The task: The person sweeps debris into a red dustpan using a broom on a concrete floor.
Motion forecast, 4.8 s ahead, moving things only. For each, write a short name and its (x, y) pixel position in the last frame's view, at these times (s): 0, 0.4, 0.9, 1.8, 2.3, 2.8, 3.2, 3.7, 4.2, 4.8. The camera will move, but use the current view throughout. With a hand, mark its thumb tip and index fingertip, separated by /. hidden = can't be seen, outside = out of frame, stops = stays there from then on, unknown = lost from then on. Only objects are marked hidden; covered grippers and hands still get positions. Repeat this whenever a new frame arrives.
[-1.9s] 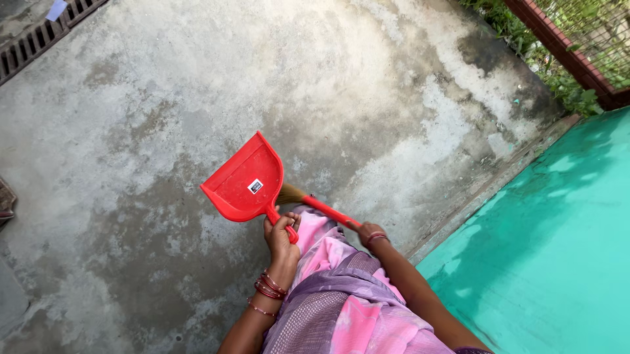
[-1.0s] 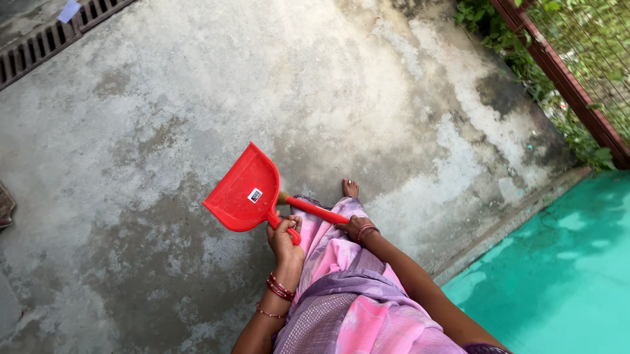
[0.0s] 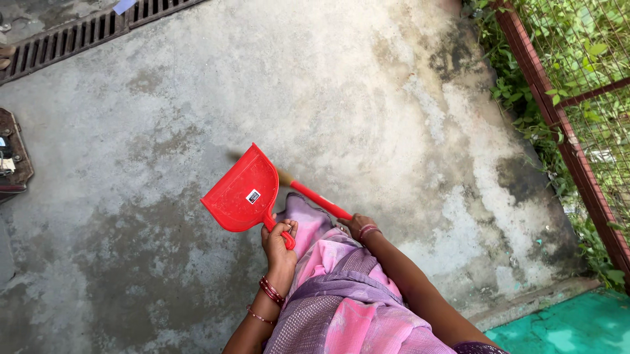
red plastic dustpan: (246, 194) (224, 153) (205, 119) (167, 55) (154, 18) outside outside outside outside outside
grass broom with red handle: (297, 186) (360, 132) (261, 112) (278, 11) (253, 28) outside outside outside outside (474, 23)
left hand: (287, 225)/(274, 214) (265, 182)/(254, 174) (245, 145)/(236, 140) (216, 66)/(204, 71) (198, 31)/(189, 36) outside outside outside outside outside
right hand: (346, 228)/(338, 220) (374, 182)/(369, 170) (312, 163)/(303, 153) (309, 74)/(304, 65) (298, 54)/(288, 55) (301, 19)/(305, 12) (274, 13)/(280, 20) outside (377, 26)/(378, 20) (403, 41)/(423, 47)

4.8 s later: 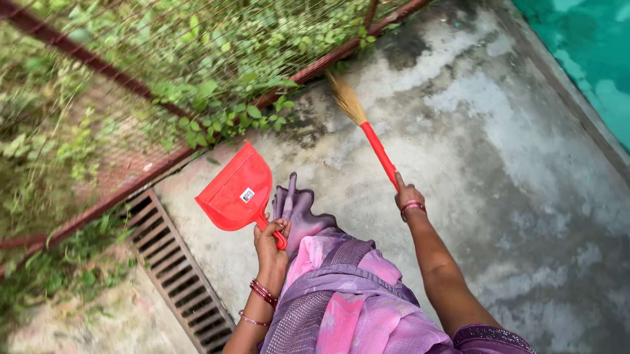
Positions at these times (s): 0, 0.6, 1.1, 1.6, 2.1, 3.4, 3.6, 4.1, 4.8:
red plastic dustpan: (239, 192) (297, 133) (315, 124) (349, 89) (416, 83) (481, 12) outside outside outside
grass broom with red handle: (367, 129) (443, 228) (339, 157) (485, 178) (448, 165) (473, 70) (541, 69) (564, 109) (510, 19)
left hand: (279, 226)/(267, 215) (304, 183)/(302, 168) (318, 170)/(316, 157) (352, 138)/(347, 125) (404, 131)/(404, 119) (468, 52)/(466, 45) (472, 38)/(469, 31) outside outside
right hand: (401, 194)/(398, 172) (389, 268)/(395, 269) (351, 209)/(355, 197) (430, 241)/(452, 236) (421, 209)/(427, 206) (465, 126)/(481, 110) (491, 124)/(521, 120) (518, 119)/(523, 122) (522, 86)/(524, 69)

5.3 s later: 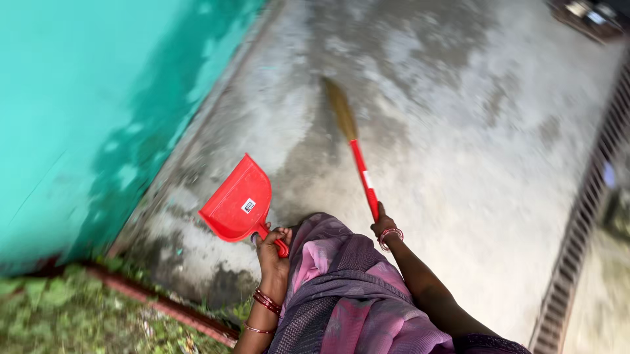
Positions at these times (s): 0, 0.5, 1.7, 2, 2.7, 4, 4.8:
red plastic dustpan: (240, 203) (305, 178) (449, 167) (467, 170) (497, 127) (557, 69) (592, 34)
grass broom with red handle: (355, 146) (420, 223) (495, 233) (443, 200) (542, 213) (531, 111) outside
left hand: (281, 233)/(268, 224) (321, 227)/(314, 211) (445, 214)/(438, 199) (460, 216)/(454, 202) (492, 168)/(485, 157) (561, 110)/(547, 101) (594, 71)/(582, 65)
right hand: (372, 225)/(380, 196) (395, 259)/(398, 252) (461, 266)/(472, 263) (455, 255)/(458, 232) (507, 235)/(513, 235) (541, 167)/(537, 153) (610, 146)/(614, 145)

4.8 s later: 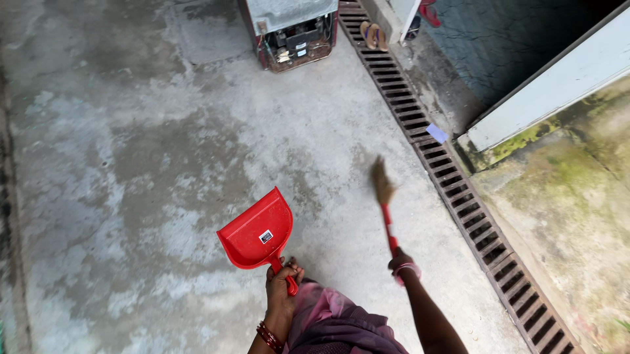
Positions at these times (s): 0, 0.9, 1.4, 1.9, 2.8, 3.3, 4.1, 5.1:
red plastic dustpan: (259, 232) (221, 173) (232, 141) (228, 129) (169, 85) (152, 71) (140, 47) (114, 10)
grass broom with red handle: (385, 207) (350, 139) (273, 157) (330, 87) (276, 73) (241, 73) (233, 30) (204, 17)
left hand: (293, 270)/(283, 259) (255, 202)/(246, 196) (268, 163)/(257, 161) (264, 149)/(254, 147) (202, 101)/(196, 103) (185, 81)/(179, 86) (179, 55)/(170, 61) (135, 25)/(134, 30)
right hand: (388, 264)/(392, 246) (351, 194)/(361, 174) (326, 179)/(311, 165) (339, 136)/(344, 120) (291, 117)/(298, 103) (266, 97)/(262, 90) (250, 56)/(252, 55) (215, 42)/(220, 40)

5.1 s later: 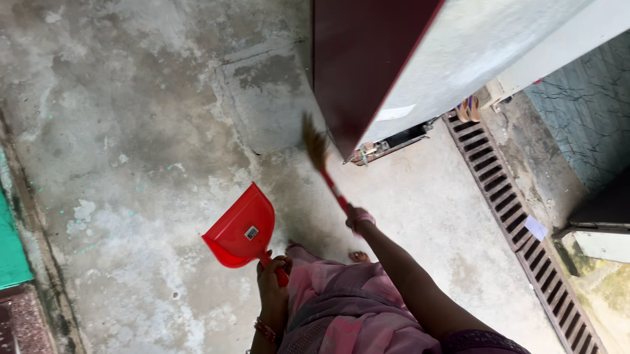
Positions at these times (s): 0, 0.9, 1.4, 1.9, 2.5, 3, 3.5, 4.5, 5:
red plastic dustpan: (243, 229) (176, 203) (179, 140) (172, 110) (137, 46) (114, 31) outside outside outside
grass broom with red handle: (325, 173) (308, 132) (232, 127) (289, 74) (210, 51) (254, 36) outside outside outside
left hand: (280, 261)/(269, 251) (221, 223)/(211, 218) (225, 162)/(213, 161) (215, 134)/(207, 132) (174, 76)/(168, 72) (151, 57)/(146, 57) (152, 18)/(146, 18) outside outside
right hand: (347, 218)/(347, 204) (307, 179)/(317, 164) (301, 157)/(287, 138) (295, 120)/(299, 104) (261, 101)/(258, 79) (256, 81)/(263, 73) (245, 39)/(242, 19) (255, 19)/(246, 5) outside

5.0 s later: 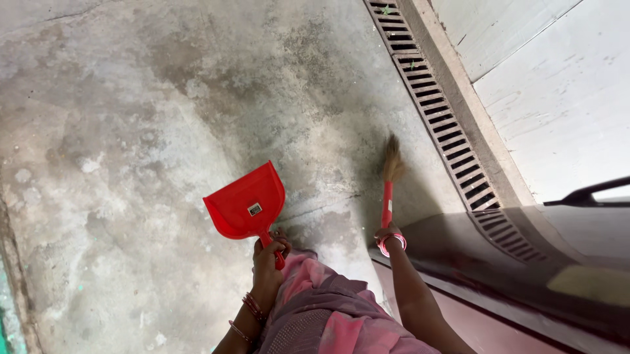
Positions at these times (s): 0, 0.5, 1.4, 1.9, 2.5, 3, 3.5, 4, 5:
red plastic dustpan: (248, 205) (236, 170) (217, 116) (239, 75) (235, 28) outside outside outside outside
grass broom with red handle: (389, 185) (279, 197) (306, 118) (302, 63) (340, 72) (260, 33) (326, 1) outside outside
left hand: (281, 245)/(273, 234) (265, 212)/(258, 201) (253, 145)/(244, 141) (273, 107)/(264, 107) (262, 59)/(255, 57) (237, 24)/(231, 25) (220, 0)/(212, 5) outside outside
right hand: (374, 238)/(383, 222) (315, 232)/(307, 204) (329, 162)/(325, 147) (343, 123)/(339, 100) (342, 111)/(347, 105) (298, 73)/(296, 50) (312, 32)/(322, 37) (296, 9)/outside outside

